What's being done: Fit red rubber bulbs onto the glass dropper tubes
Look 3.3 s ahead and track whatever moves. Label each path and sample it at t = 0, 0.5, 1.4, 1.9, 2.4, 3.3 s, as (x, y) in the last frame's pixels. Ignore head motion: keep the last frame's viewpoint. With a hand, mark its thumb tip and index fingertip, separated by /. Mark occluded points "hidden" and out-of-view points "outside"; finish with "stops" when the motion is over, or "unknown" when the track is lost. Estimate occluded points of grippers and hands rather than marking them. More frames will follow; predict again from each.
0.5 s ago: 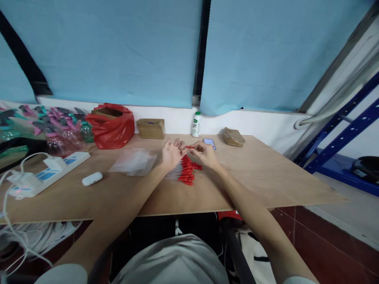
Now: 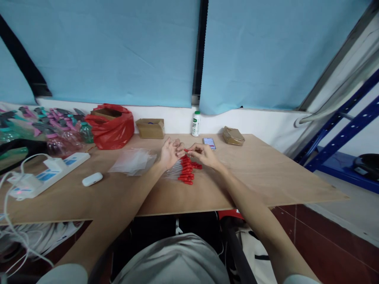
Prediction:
glass dropper with red bulb: (184, 150) (180, 154) (178, 157) stops
left hand: (172, 137)/(174, 146) (155, 134)/(164, 142) (168, 154)/(173, 154) (166, 155)/(171, 154) (169, 155)/(173, 154) (177, 147)/(179, 146)
right hand: (188, 153)/(187, 153) (187, 154)/(186, 154) (183, 165)/(183, 165) (193, 147)/(191, 150) (201, 158)/(201, 157) (197, 152)/(196, 151)

